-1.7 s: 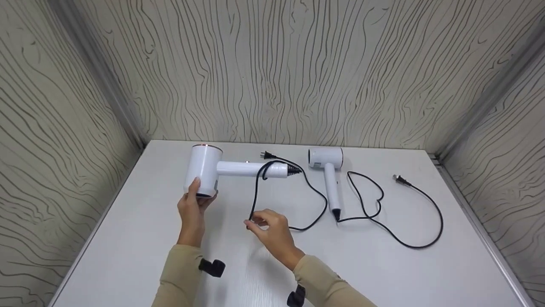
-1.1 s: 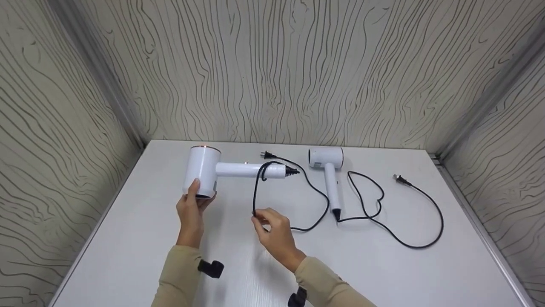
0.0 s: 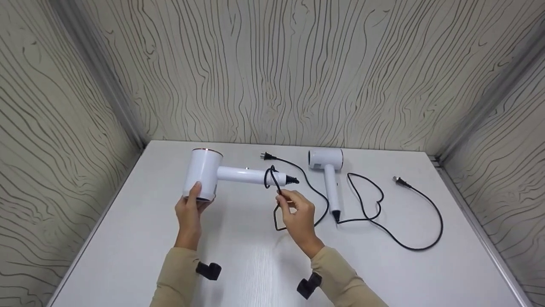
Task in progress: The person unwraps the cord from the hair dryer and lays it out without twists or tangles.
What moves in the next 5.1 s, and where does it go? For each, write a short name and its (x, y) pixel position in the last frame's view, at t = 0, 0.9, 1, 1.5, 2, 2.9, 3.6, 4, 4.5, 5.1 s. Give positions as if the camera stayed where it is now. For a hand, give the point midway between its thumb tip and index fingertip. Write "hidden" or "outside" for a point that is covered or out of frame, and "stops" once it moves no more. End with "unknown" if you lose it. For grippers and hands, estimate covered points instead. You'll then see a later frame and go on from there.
white hair dryer: (221, 173) (216, 174) (215, 173) (211, 169) (210, 167) (215, 163) (216, 164) (217, 166) (221, 167) (224, 169)
black hair dryer power cord: (277, 228) (279, 229) (280, 230) (278, 233) (275, 235) (271, 240) (271, 254) stops
left hand: (205, 190) (201, 190) (200, 190) (195, 187) (194, 185) (199, 182) (202, 184) (204, 184) (206, 185) (209, 187)
right hand: (284, 201) (303, 196) (304, 196) (301, 199) (290, 201) (274, 214) (273, 218) (274, 210) (267, 207) (265, 206)

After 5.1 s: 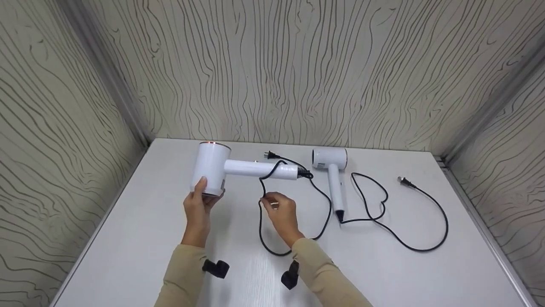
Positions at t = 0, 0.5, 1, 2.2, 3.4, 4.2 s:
white hair dryer: (227, 167) (226, 167) (220, 166) (206, 164) (195, 183) (196, 196)
black hair dryer power cord: (275, 253) (280, 257) (283, 258) (291, 265) (299, 224) (294, 215)
left hand: (213, 185) (212, 185) (206, 184) (193, 183) (178, 201) (179, 207)
right hand: (269, 205) (271, 203) (284, 197) (311, 201) (332, 195) (313, 203)

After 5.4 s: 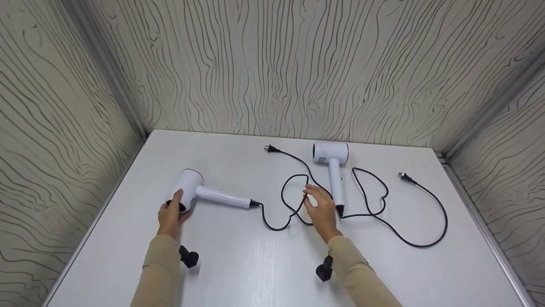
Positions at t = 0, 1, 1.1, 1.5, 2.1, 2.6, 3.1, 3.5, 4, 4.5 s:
white hair dryer: (200, 192) (199, 192) (199, 192) (199, 193) (199, 193) (199, 193) (199, 193) (199, 193) (201, 183) (204, 175)
black hair dryer power cord: (295, 211) (294, 210) (294, 210) (290, 207) (287, 203) (282, 199) (284, 202) (284, 200) (285, 202) (286, 196)
left hand: (182, 203) (180, 210) (180, 211) (198, 216) (224, 213) (232, 209) (235, 206) (235, 205) (234, 203) (232, 200)
right hand: (311, 201) (305, 200) (305, 200) (298, 200) (287, 206) (279, 213) (279, 214) (281, 214) (279, 217) (273, 220)

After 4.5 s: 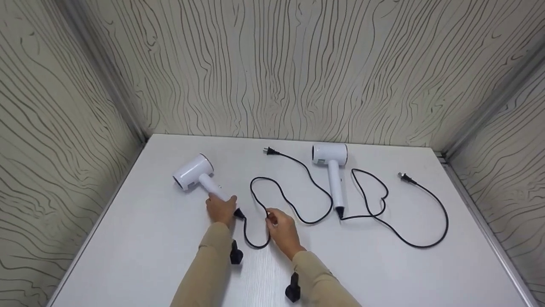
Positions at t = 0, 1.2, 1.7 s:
white hair dryer: (204, 178) (209, 170) (208, 165)
left hand: (232, 203) (227, 208) (215, 204)
right hand: (273, 222) (255, 236) (264, 237)

